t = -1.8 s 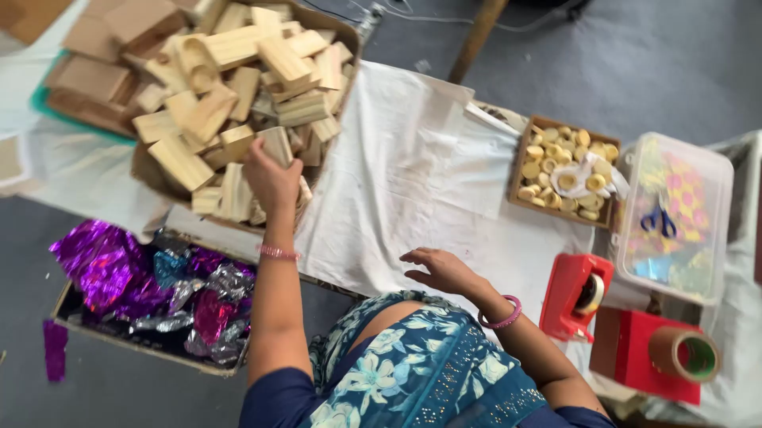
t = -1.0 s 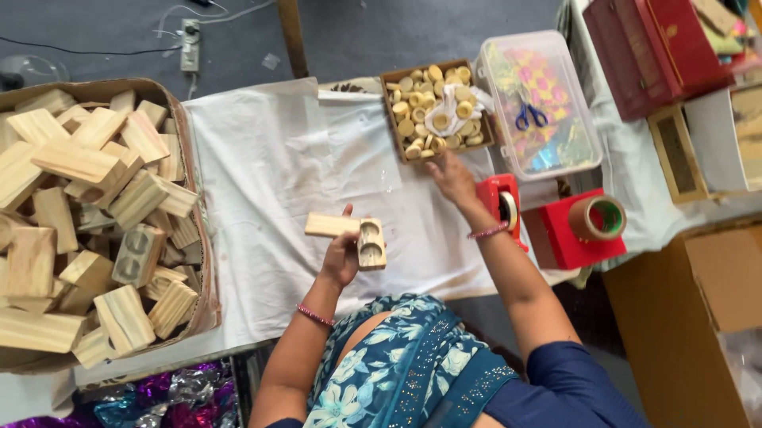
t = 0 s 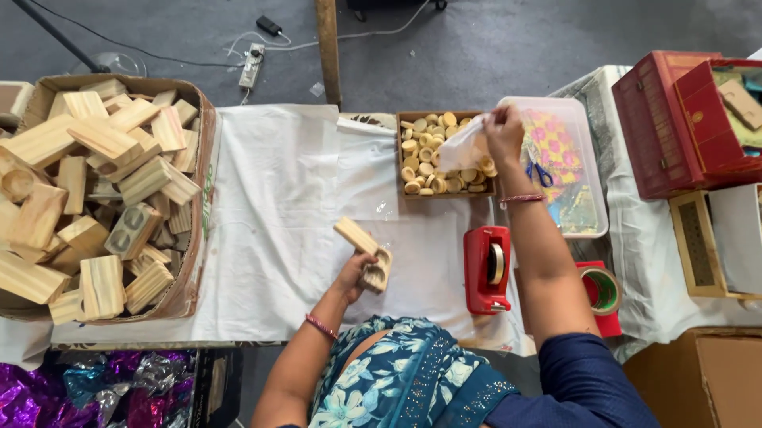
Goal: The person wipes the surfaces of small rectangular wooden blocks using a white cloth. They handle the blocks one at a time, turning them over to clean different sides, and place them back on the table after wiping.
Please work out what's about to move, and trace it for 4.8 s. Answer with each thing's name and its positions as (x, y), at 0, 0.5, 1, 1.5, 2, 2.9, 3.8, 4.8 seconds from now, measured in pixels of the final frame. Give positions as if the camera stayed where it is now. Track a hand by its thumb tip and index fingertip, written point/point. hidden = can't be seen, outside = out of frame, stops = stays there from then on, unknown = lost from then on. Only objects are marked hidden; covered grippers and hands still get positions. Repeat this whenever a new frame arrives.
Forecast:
wooden block with two round hollows and a swivel lid: (367, 253) (375, 219) (382, 221) (373, 234) (374, 235) (389, 233) (378, 221) (377, 223)
white wiping cloth: (466, 145) (399, 231) (377, 246) (379, 246) (378, 260) (386, 245) (382, 242) (390, 238)
left hand: (375, 258)/(373, 236) (381, 231)/(389, 219) (375, 229)/(386, 222) (370, 229)/(380, 224) (365, 225)/(372, 217) (393, 235)/(403, 236) (374, 220)/(378, 212) (375, 225)/(385, 221)
right hand: (486, 115)/(491, 115) (418, 210)/(414, 205) (387, 244)/(385, 232) (389, 246)/(383, 234) (389, 256)/(383, 249) (393, 225)/(391, 215) (380, 251)/(378, 244) (392, 245)/(389, 234)

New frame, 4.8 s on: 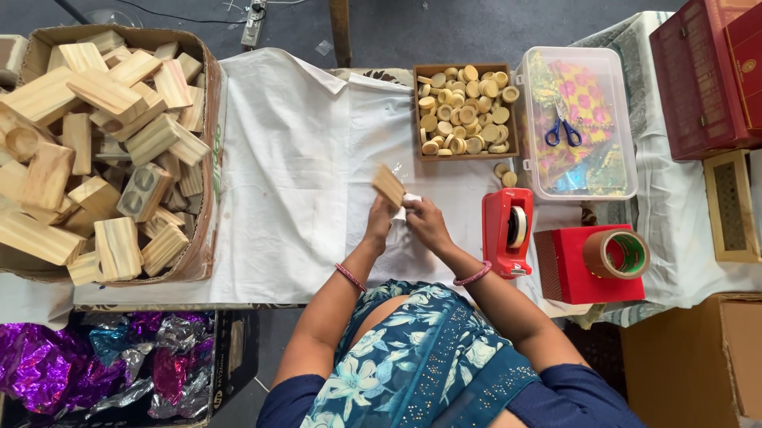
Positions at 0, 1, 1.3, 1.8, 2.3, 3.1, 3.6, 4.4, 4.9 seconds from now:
wooden block with two round hollows and a swivel lid: (391, 191) (390, 184) (406, 194) (391, 190) (396, 193) (393, 195) (382, 190) (400, 193) (398, 192)
white wiping cloth: (408, 204) (396, 216) (419, 191) (399, 220) (409, 215) (401, 220) (395, 220) (410, 218) (414, 216)
right hand: (407, 213)/(403, 202) (404, 212)/(400, 198) (414, 196)/(422, 176) (403, 226)/(393, 213) (423, 216)/(409, 197) (418, 217)/(410, 207) (405, 223)/(396, 216) (413, 211)/(406, 198) (410, 215)/(407, 204)

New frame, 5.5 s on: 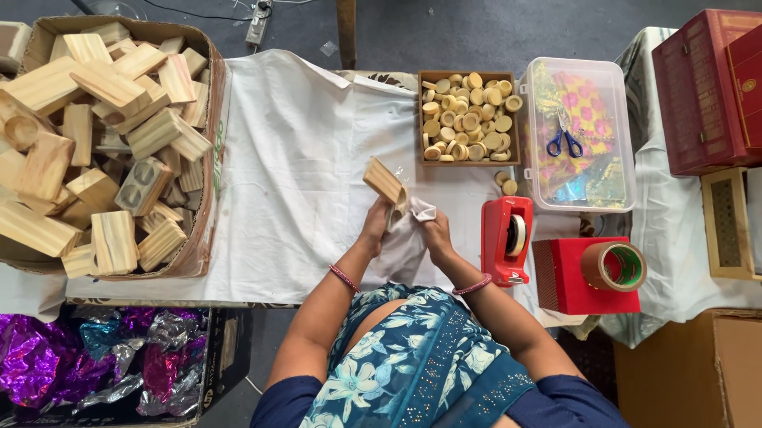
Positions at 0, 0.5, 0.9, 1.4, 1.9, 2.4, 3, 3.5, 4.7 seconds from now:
wooden block with two round hollows and a swivel lid: (388, 190) (396, 196) (394, 198) (389, 194) (393, 195) (383, 192) (387, 202) (390, 210) (394, 200)
white wiping cloth: (413, 224) (406, 234) (411, 221) (405, 226) (413, 216) (400, 216) (419, 206) (406, 227) (404, 207)
left hand: (388, 194)/(399, 191) (395, 202)/(406, 203) (394, 198)/(406, 199) (385, 194)/(397, 193) (390, 199)/(405, 205) (379, 193)/(396, 196) (388, 207)/(400, 201) (389, 215)/(398, 217) (400, 209)/(412, 214)
right hand: (412, 220)/(406, 210) (412, 222)/(406, 209) (408, 216)/(405, 206) (406, 226)/(401, 213) (420, 222)/(404, 202) (404, 231)/(394, 220) (412, 218)/(417, 189) (407, 231)/(404, 220) (409, 222)/(407, 195)

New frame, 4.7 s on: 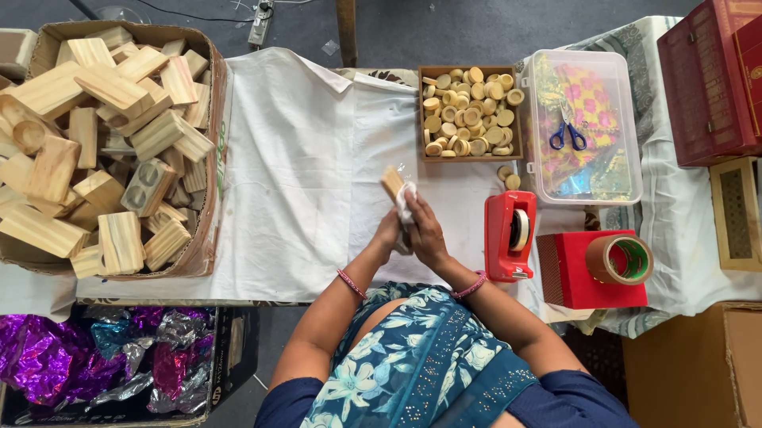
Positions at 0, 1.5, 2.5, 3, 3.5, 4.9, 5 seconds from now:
white wiping cloth: (406, 203) (414, 227) (414, 209) (400, 227) (417, 221) (431, 209) (414, 211)
left hand: (402, 206)/(414, 211) (397, 202)/(407, 197) (400, 209)/(412, 209) (389, 202)/(398, 197) (394, 203)/(403, 199) stops
right hand: (411, 219)/(409, 192) (415, 226)/(411, 211) (425, 225)/(414, 208) (410, 237)/(400, 225) (423, 215)/(418, 208) (433, 211)/(426, 197) (418, 223)/(414, 203)

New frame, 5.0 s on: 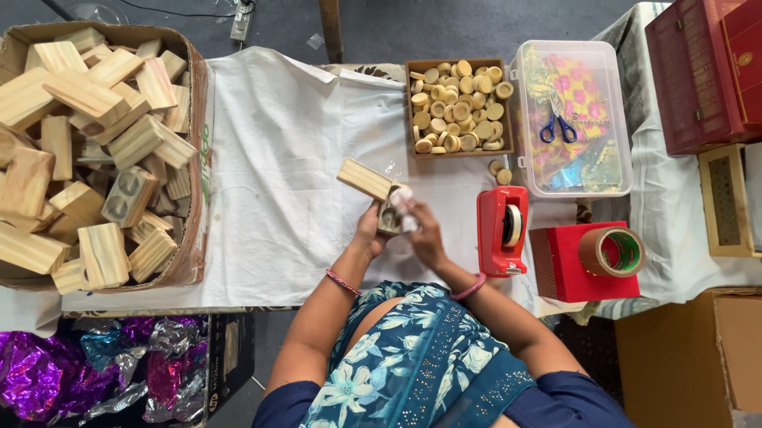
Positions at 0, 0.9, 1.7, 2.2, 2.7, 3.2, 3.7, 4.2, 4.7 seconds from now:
wooden block with two round hollows and a swivel lid: (376, 191) (386, 182) (386, 191) (378, 188) (381, 194) (380, 199) (372, 193) (369, 203) (394, 193)
white wiping cloth: (404, 210) (388, 208) (401, 214) (404, 218) (394, 230) (390, 225) (406, 209) (403, 216) (393, 219)
left hand: (379, 197)/(396, 197) (375, 192)/(366, 175) (383, 195)/(393, 191) (378, 194)/(386, 187) (377, 192)/(382, 183) (378, 197)/(392, 195) (374, 195)/(383, 189) (372, 204)/(369, 193) (364, 199)/(398, 203)
right hand: (409, 222)/(403, 202) (396, 225)/(394, 215) (405, 216)/(395, 201) (403, 214)/(402, 200) (399, 241)/(384, 214) (404, 235)/(388, 231) (403, 231)/(404, 204) (402, 226)/(401, 208) (391, 236)/(384, 224)

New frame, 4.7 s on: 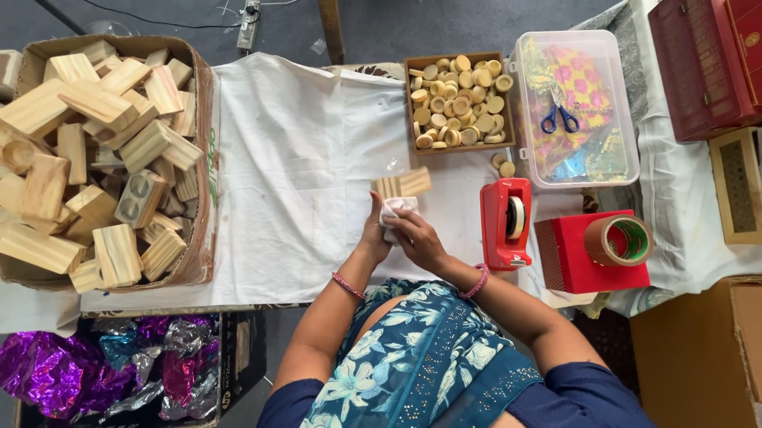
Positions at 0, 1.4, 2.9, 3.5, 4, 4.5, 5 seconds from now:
wooden block with two round hollows and a swivel lid: (398, 189) (397, 201) (385, 198) (386, 191) (384, 196) (377, 194) (391, 198)
white wiping cloth: (396, 214) (435, 202) (401, 235) (398, 229) (397, 222) (403, 224) (406, 216)
left hand: (368, 195)/(403, 199) (366, 194)/(400, 196) (389, 202)/(400, 203) (386, 191)/(399, 190) (386, 196)/(401, 197) (381, 195)/(396, 197) (392, 198)/(404, 207)
right hand: (395, 231)/(387, 219) (434, 186)/(443, 173) (404, 232)/(394, 211) (399, 239)/(395, 225) (401, 236)/(399, 225) (410, 209)/(408, 202) (406, 205)/(407, 199)

